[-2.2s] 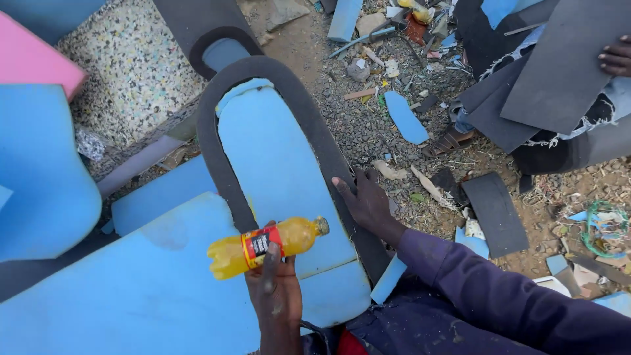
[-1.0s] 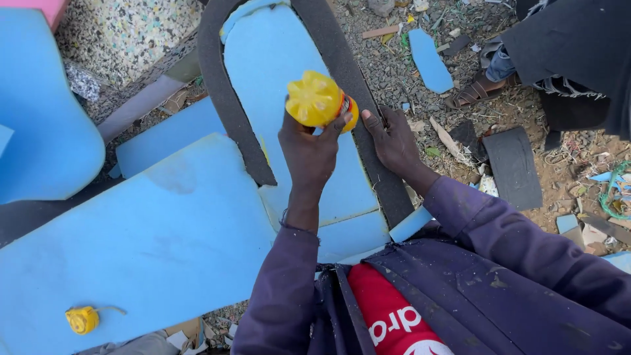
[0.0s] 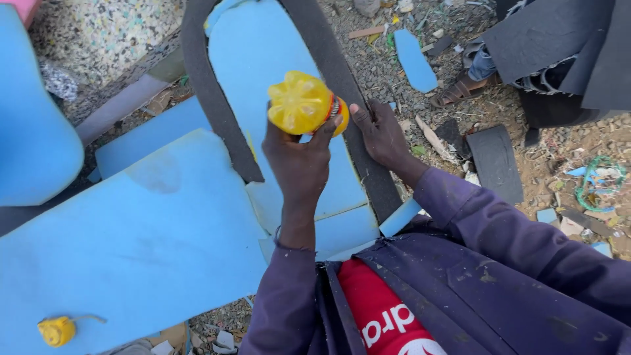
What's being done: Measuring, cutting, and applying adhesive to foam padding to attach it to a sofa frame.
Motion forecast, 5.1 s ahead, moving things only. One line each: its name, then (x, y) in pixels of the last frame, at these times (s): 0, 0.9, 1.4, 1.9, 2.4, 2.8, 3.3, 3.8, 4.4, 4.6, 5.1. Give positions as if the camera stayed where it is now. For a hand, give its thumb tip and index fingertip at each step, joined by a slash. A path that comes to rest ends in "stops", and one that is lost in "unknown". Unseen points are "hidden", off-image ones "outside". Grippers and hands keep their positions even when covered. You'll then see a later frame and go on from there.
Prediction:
plastic bottle of yellow glue: (308, 106) (326, 122) (320, 136) (327, 149) (318, 152) (330, 163) (337, 173) (335, 182) (343, 203) (340, 202) (331, 211)
left hand: (344, 112)/(300, 87) (352, 132)/(317, 107) (354, 141)/(314, 118) (353, 155)/(320, 134) (353, 161)/(316, 139) (358, 171)/(324, 147) (365, 179)/(332, 156) (366, 189)/(333, 165) (375, 206)/(342, 182) (370, 206)/(338, 185) (369, 216)/(336, 192)
right hand: (360, 98)/(364, 113) (358, 99)/(363, 111) (359, 98)/(365, 111) (355, 99)/(365, 118) (358, 99)/(368, 117) (360, 127)/(377, 122) (365, 127)/(377, 124) (367, 127)/(374, 131) (372, 149)/(384, 143) (381, 156)/(389, 166) (381, 156)/(388, 167)

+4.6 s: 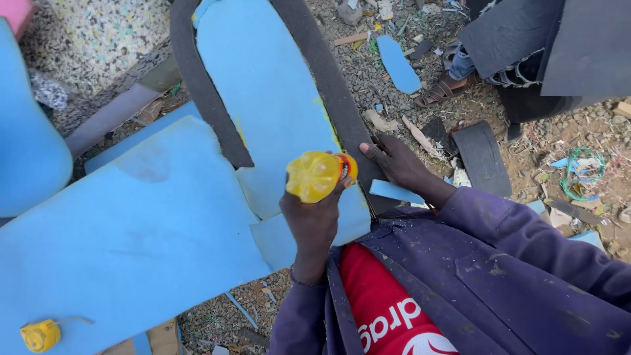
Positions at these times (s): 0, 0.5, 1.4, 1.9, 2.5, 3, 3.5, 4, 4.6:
plastic bottle of yellow glue: (321, 175) (313, 185) (310, 168) (346, 187) (332, 183) (328, 198) (351, 199) (339, 197) (326, 194)
small blue foam strip: (396, 192) (396, 192) (396, 192) (396, 192) (394, 196) (438, 160) outside stops
thin orange hacksaw blade: hidden hidden hidden hidden hidden (446, 139) (417, 135) (419, 145) (420, 144)
left hand: (351, 177)/(319, 158) (350, 187)/(317, 165) (342, 178)/(312, 158) (371, 197)/(340, 169) (362, 198)/(333, 175) (361, 205)/(341, 187) (373, 214)/(349, 186) (368, 204)/(338, 178) (327, 194)/(321, 177)
right hand: (361, 136)/(371, 150) (361, 137)/(370, 150) (361, 136)/(366, 144) (360, 172)/(373, 149) (385, 191)/(392, 166) (443, 179)/(448, 169) (411, 160)/(413, 147) (404, 157)/(403, 149) (399, 147)/(395, 144)

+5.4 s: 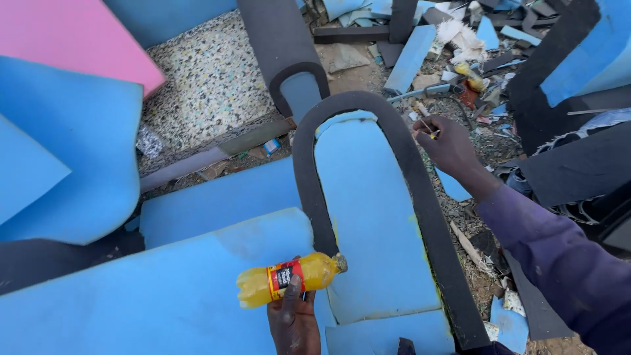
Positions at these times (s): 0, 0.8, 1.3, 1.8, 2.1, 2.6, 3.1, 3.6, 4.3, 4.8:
plastic bottle of yellow glue: (290, 278) (300, 164) (348, 97) (353, 103) (351, 97) (367, 95) (362, 99) (356, 104) (360, 101) (358, 110)
thin orange hacksaw blade: (428, 128) (393, 105) (388, 106) (395, 111) (393, 110) (390, 107) stops
left hand: (294, 276)/(278, 262) (314, 162)/(294, 150) (388, 106)/(354, 80) (385, 111)/(359, 93) (385, 109)/(356, 89) (389, 111)/(365, 95) (390, 111)/(363, 93) (387, 116)/(360, 100) (387, 110)/(362, 95) (393, 122)/(364, 105)
right hand: (413, 132)/(413, 127) (378, 102)/(385, 105) (384, 103)/(385, 105) stops

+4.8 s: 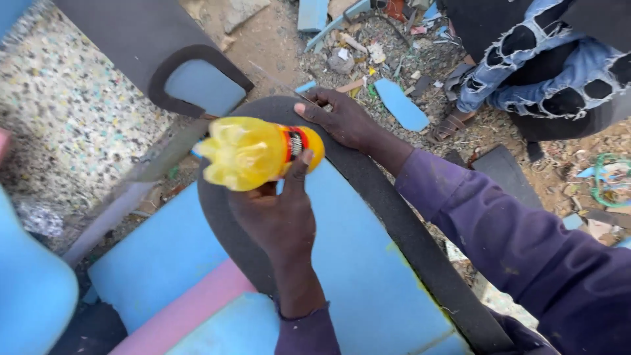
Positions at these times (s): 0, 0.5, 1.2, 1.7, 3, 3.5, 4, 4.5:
plastic bottle of yellow glue: (262, 152) (292, 140) (284, 160) (259, 191) (292, 176) (318, 169) (327, 208) (225, 285)
left hand: (318, 151)/(268, 138) (333, 152)/(288, 135) (332, 161)/(285, 144) (307, 184)/(253, 165) (344, 176)/(297, 157) (357, 180)/(311, 160) (363, 224)/(327, 204) (227, 291)/(203, 264)
right hand: (298, 99)/(301, 102) (294, 99)/(297, 103) (292, 102)/(294, 102) (332, 141)/(336, 121) (337, 133)/(340, 118) (338, 134)/(339, 120) (338, 136)/(336, 118) (302, 96)/(302, 79)

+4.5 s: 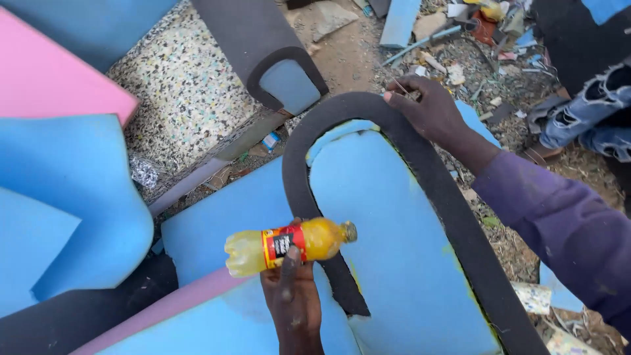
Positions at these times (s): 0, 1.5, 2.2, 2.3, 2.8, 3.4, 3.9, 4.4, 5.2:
plastic bottle of yellow glue: (288, 246) (295, 113) (296, 120) (311, 114) (271, 117) (283, 128) (293, 116) (276, 105) (283, 129)
left hand: (292, 248)/(272, 226) (342, 116)/(301, 99) (331, 119)/(308, 103) (333, 123)/(320, 110) (314, 123)/(295, 115) (322, 130)/(294, 115) (316, 133)/(294, 115) (310, 125)/(285, 106) (300, 143)/(283, 127)
right hand: (386, 99)/(386, 87) (333, 103)/(329, 106) (335, 103)/(330, 108) (333, 103)/(329, 107) (331, 104)/(329, 113) (330, 106)/(330, 111) (333, 104)/(330, 108) stops

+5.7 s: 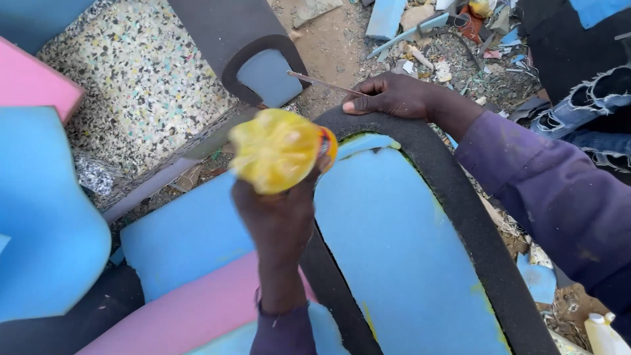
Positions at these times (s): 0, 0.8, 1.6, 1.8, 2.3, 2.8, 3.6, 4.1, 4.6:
plastic bottle of yellow glue: (284, 150) (278, 117) (223, 235) (231, 230) (277, 185) (239, 217) (254, 196) (251, 217) (254, 250)
thin orange hacksaw blade: (352, 92) (348, 84) (319, 95) (312, 108) (310, 106) (491, 161) (530, 256) (546, 293) (553, 312)
left hand: (318, 164)/(271, 140) (326, 128)/(286, 107) (262, 225)/(226, 204) (288, 214)/(239, 193) (299, 197)/(282, 183) (282, 213)/(238, 186) (284, 204)/(238, 181) (277, 218)/(235, 203) (279, 239)/(241, 232)
right hand: (343, 108)/(337, 109) (347, 105)/(341, 109) (322, 126)/(317, 111) (303, 153)/(294, 130) (295, 148)/(293, 126) (472, 166)/(466, 164) (538, 306)/(533, 310) (539, 295)/(534, 299) (553, 315)/(543, 317)

